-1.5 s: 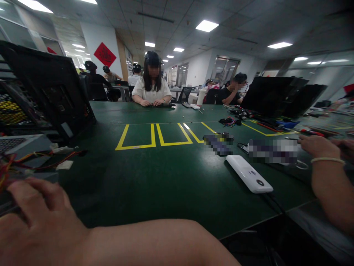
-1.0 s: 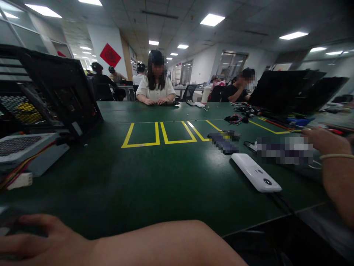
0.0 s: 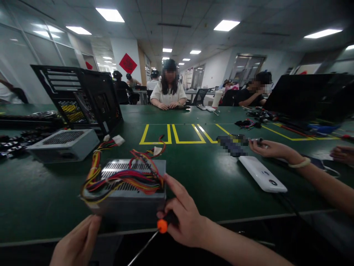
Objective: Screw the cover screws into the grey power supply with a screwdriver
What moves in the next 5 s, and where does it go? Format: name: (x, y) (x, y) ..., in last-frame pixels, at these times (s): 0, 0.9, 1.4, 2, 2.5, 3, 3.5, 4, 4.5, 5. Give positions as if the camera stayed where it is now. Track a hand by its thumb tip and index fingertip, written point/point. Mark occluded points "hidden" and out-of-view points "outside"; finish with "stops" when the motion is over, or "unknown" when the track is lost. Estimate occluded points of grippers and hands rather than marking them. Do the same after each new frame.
grey power supply with coloured cables: (127, 194) (177, 144) (180, 145) (179, 145) (176, 145) (175, 143) (175, 141) (174, 136) stops
orange and black screwdriver: (161, 227) (197, 148) (198, 145) (194, 150) (196, 151) (197, 149) (197, 147) (195, 144) (193, 146) (192, 147)
left hand: (107, 221)/(111, 219) (163, 155)/(163, 160) (162, 153)/(161, 150) (162, 154)/(163, 152) (160, 152)/(161, 160) (160, 151)/(161, 156) (159, 150)/(160, 148) (159, 146)/(161, 150) (158, 147)/(161, 146) (159, 154)/(157, 154)
right hand: (163, 218)/(164, 214) (196, 155)/(197, 154) (194, 152)/(196, 148) (195, 158)/(190, 150) (193, 155)/(191, 153) (192, 151)/(192, 152) (192, 150)/(191, 151) (189, 147)/(188, 144) (188, 149)/(188, 144) (189, 151)/(188, 146)

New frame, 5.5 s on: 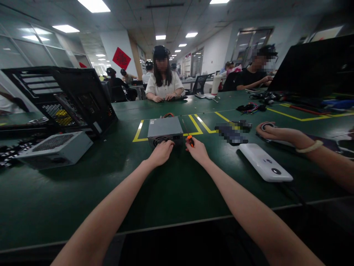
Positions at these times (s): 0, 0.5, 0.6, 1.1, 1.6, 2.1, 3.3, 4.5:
orange and black screwdriver: (190, 138) (192, 135) (195, 131) (187, 133) (187, 138) (189, 138) (186, 144) (189, 144)
left hand: (172, 146)/(174, 146) (154, 151)/(157, 149) (156, 153)/(160, 151) (160, 154)/(166, 152) (160, 153)/(164, 150) (159, 152)/(163, 148) (170, 160)/(173, 153) (168, 157)/(171, 152)
right hand: (187, 143)/(186, 141) (190, 143)/(190, 137) (192, 141)/(194, 133) (189, 136)/(191, 131) (185, 139)/(190, 130) (182, 142)/(186, 130) (179, 145)/(178, 147) (179, 144)/(180, 147)

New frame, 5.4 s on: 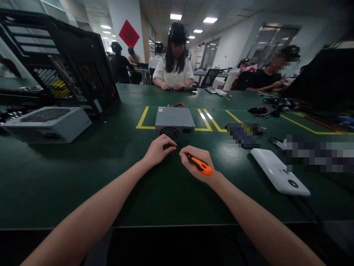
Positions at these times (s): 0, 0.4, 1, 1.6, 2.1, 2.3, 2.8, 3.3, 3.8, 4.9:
orange and black screwdriver: (195, 162) (194, 155) (191, 155) (192, 155) (191, 158) (190, 156) (191, 156) (190, 158) (189, 158) (187, 159)
left hand: (175, 148)/(177, 144) (172, 146)/(175, 140) (173, 148)/(176, 143) (177, 149)/(179, 147) (192, 154)/(187, 165) (190, 152)/(189, 163) (172, 137)/(176, 127) (168, 138)/(173, 126) (169, 140)/(173, 127) (170, 141)/(179, 134)
right hand: (183, 155)/(180, 158) (187, 149)/(184, 148) (184, 148)/(181, 146) (184, 147)/(181, 146) (185, 148)/(179, 142) (192, 144)/(188, 135) (185, 155)/(187, 149) (187, 149)/(184, 152) (185, 148)/(183, 152) (187, 148)/(181, 153)

